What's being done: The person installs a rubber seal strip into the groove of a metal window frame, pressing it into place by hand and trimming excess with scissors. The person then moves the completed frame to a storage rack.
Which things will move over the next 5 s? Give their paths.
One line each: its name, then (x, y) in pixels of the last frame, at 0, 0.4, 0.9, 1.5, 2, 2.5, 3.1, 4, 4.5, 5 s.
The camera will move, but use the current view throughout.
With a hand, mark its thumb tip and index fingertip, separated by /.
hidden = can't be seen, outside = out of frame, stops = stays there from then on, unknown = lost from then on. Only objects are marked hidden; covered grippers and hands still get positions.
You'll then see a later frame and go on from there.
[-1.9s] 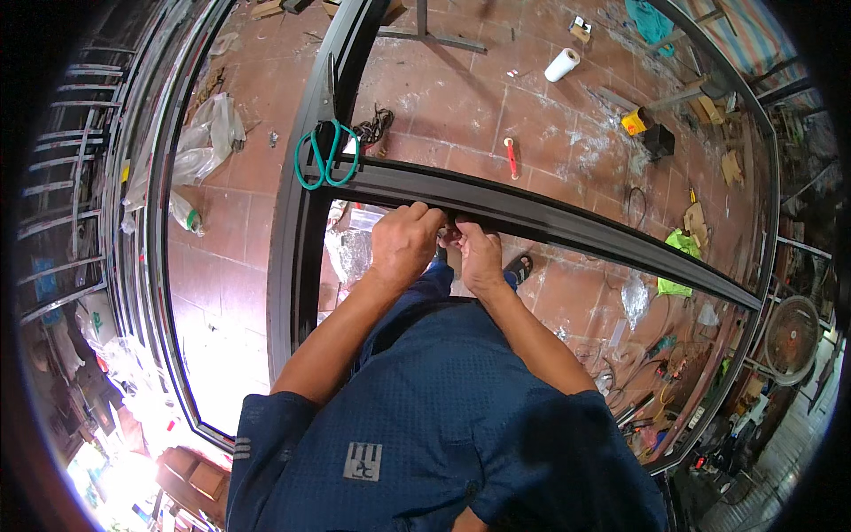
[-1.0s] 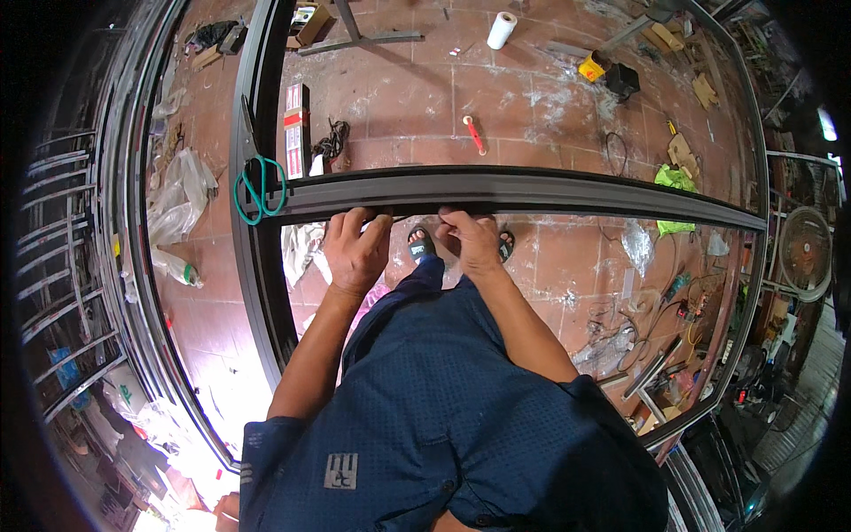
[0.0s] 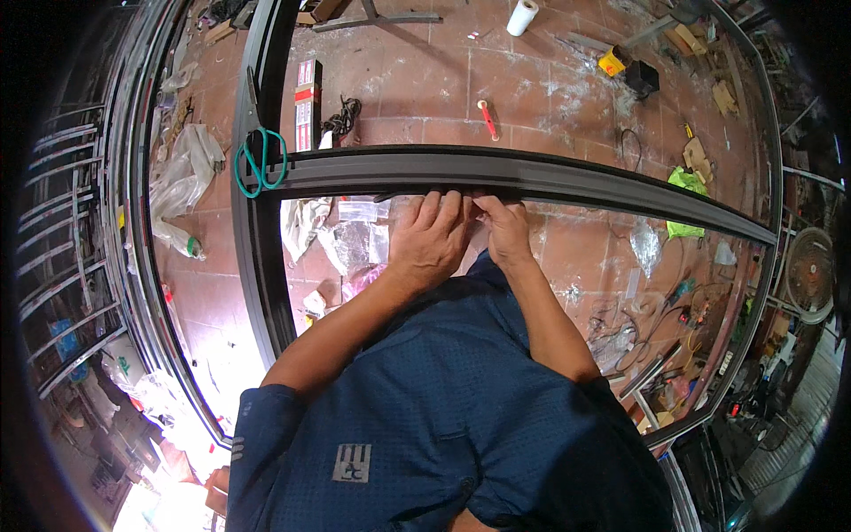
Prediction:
black rubber seal strip: (468, 194) (484, 195) (493, 195) (506, 196) (532, 201) (559, 202) (567, 203) (598, 206) (609, 207) (620, 205)
left hand: (461, 233)/(466, 198) (483, 233)/(484, 197) (501, 232)/(498, 198) (513, 236)/(513, 197) (538, 246)/(540, 205) (559, 254)/(567, 223) (572, 253)/(581, 221) (596, 259)/(608, 232) (606, 261)/(619, 229) (622, 264)/(639, 227)
right hand: (479, 196)/(473, 200) (494, 196)/(483, 202) (496, 202)/(490, 202) (510, 203)/(500, 203) (537, 201)/(524, 207) (562, 202)/(554, 207) (570, 202)/(559, 211) (597, 207)/(587, 210) (609, 205)/(600, 208) (611, 208)/(606, 207)

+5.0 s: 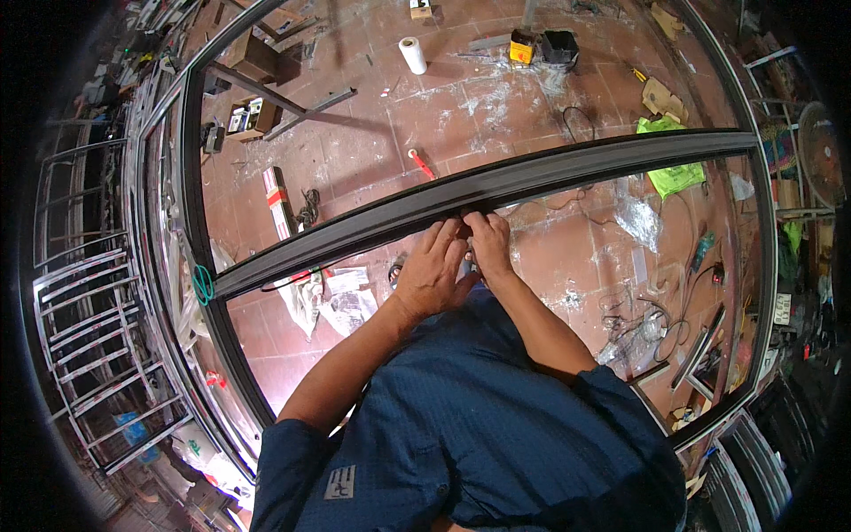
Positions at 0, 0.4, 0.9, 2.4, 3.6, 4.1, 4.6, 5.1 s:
black rubber seal strip: (460, 217) (475, 213) (485, 209) (502, 222) (521, 210) (499, 216) (472, 218) (478, 213)
left hand: (476, 278)/(470, 234) (485, 281)/(483, 229) (492, 287)/(484, 239) (500, 263)/(495, 219) (491, 267)/(487, 226) (485, 265)/(484, 231) (473, 265)/(473, 241) (479, 268)/(471, 244)
right hand: (463, 221)/(466, 221) (479, 217)/(478, 217) (493, 208)/(487, 220) (541, 191)/(533, 199) (671, 156)/(658, 156) (533, 192)/(517, 199) (476, 211)/(468, 217) (493, 206)/(482, 217)

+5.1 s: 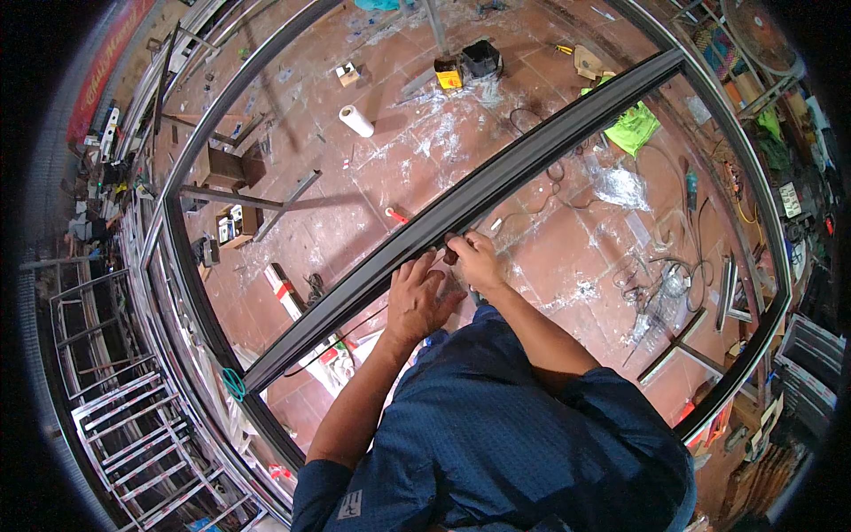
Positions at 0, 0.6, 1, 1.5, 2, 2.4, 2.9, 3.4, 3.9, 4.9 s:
black rubber seal strip: (440, 249) (448, 250) (450, 251) (454, 250) (457, 248) (457, 246) (432, 256) (437, 249) (452, 240) (475, 225)
left hand: (458, 297)/(443, 278) (458, 296)/(443, 277) (459, 296)/(444, 277) (460, 297)/(443, 279) (459, 296)/(443, 278) (461, 298)/(444, 281) (448, 302)/(439, 272) (461, 309)/(443, 272) (475, 304)/(459, 265) (498, 302)/(478, 257)
right hand: (451, 237)/(447, 250) (461, 222)/(459, 236) (471, 218)/(467, 226) (483, 212)/(478, 221) (516, 186)/(510, 191) (540, 167)/(526, 177) (435, 250)/(432, 256) (444, 241)/(444, 251) (461, 231)/(457, 237) (485, 220)/(479, 224)

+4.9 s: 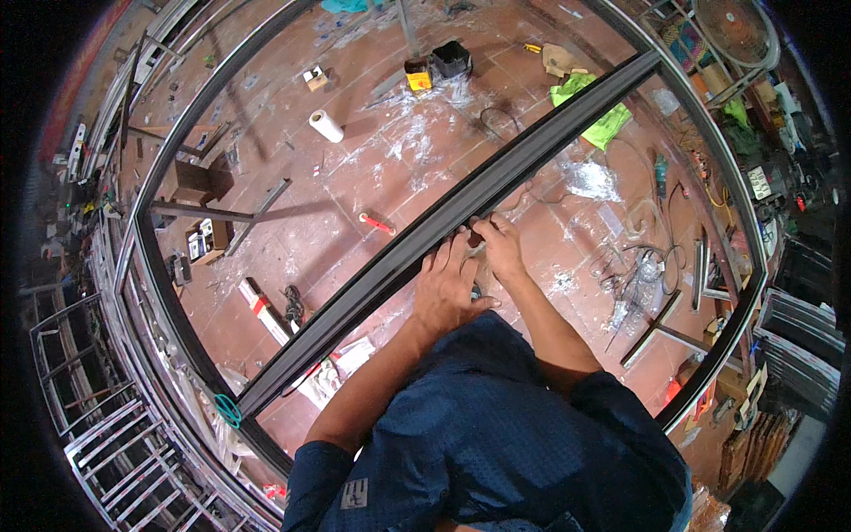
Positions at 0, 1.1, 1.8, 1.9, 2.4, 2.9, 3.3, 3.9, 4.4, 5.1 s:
black rubber seal strip: (468, 227) (487, 216) (482, 217) (481, 220) (488, 209) (504, 199) (515, 189) (525, 177) (423, 270) (323, 363)
left hand: (498, 302)/(474, 259) (525, 274)/(504, 231) (455, 238)/(432, 201) (459, 236)/(434, 198) (458, 235)/(432, 200) (466, 228)/(432, 200) (490, 208)/(457, 179) (481, 213)/(450, 185) (485, 209)/(453, 189) (493, 205)/(464, 173)
right hand: (476, 222)/(470, 226) (489, 215)/(483, 224) (516, 184)/(511, 191) (514, 187)/(508, 191) (514, 184)/(510, 186) (582, 129)/(579, 130) (610, 103)/(607, 111) (637, 82)/(635, 89) (650, 73)/(637, 74) (603, 117)/(613, 104)

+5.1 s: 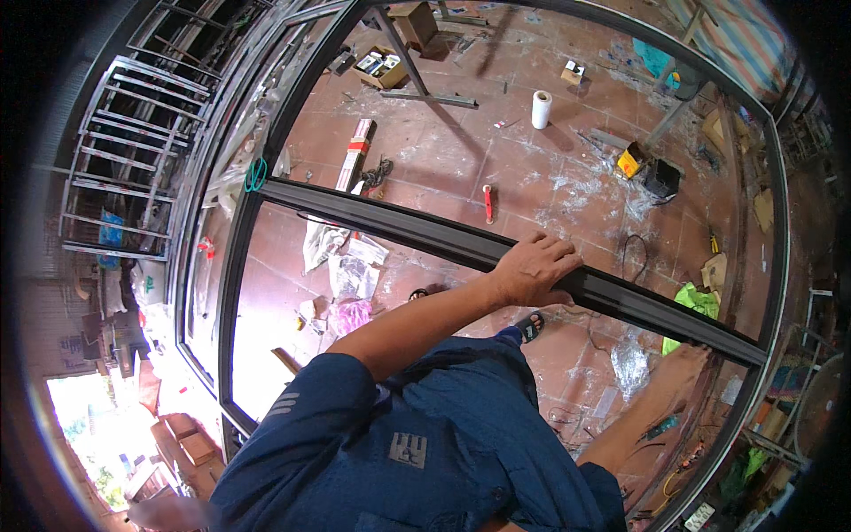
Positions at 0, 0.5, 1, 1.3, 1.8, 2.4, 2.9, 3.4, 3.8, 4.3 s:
black rubber seal strip: (348, 230) (348, 230) (348, 230) (337, 228) (338, 233) (335, 240) stops
left hand: (564, 298)/(576, 258) (372, 279)/(370, 274) (332, 246)/(335, 247) (319, 232)/(321, 229) (319, 231)/(325, 229) (309, 222)/(310, 229) stops
right hand: (688, 346)/(705, 348) (531, 298)/(573, 296) (456, 283)/(505, 274) (445, 277)/(491, 270) (496, 281)/(490, 273) (491, 274)/(485, 267) (504, 279)/(502, 267) (475, 269)/(473, 258) (562, 298)/(559, 290) (479, 271)/(471, 260)

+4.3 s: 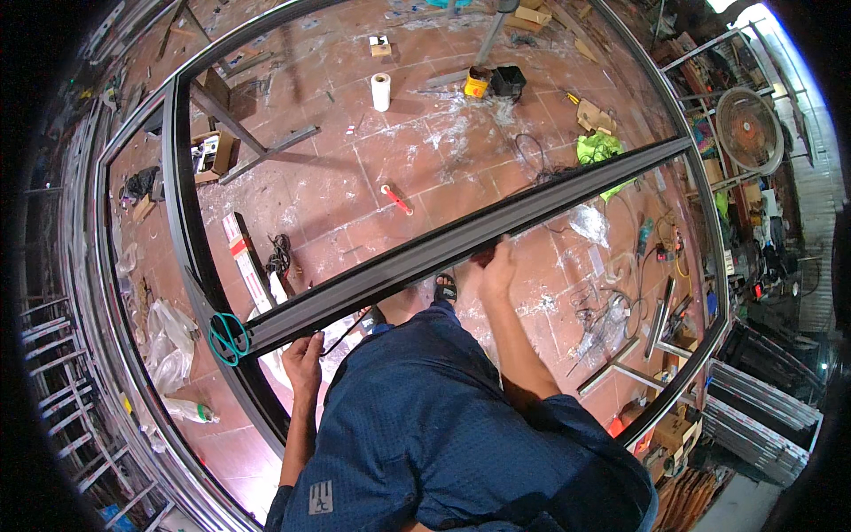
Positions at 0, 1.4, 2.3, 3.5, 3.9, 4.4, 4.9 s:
black rubber seal strip: (346, 332) (345, 332) (339, 329) (345, 323) (346, 324) (347, 317) (349, 316)
left hand: (318, 335)/(321, 345) (319, 333)/(322, 344) (313, 334)/(309, 332) (325, 328)/(321, 326) stops
right hand: (508, 235)/(491, 234) (476, 253)/(471, 252) (602, 191)/(591, 188) (442, 266)/(434, 270) (431, 273)/(422, 275) (417, 282)/(409, 284) (402, 288)/(392, 290)

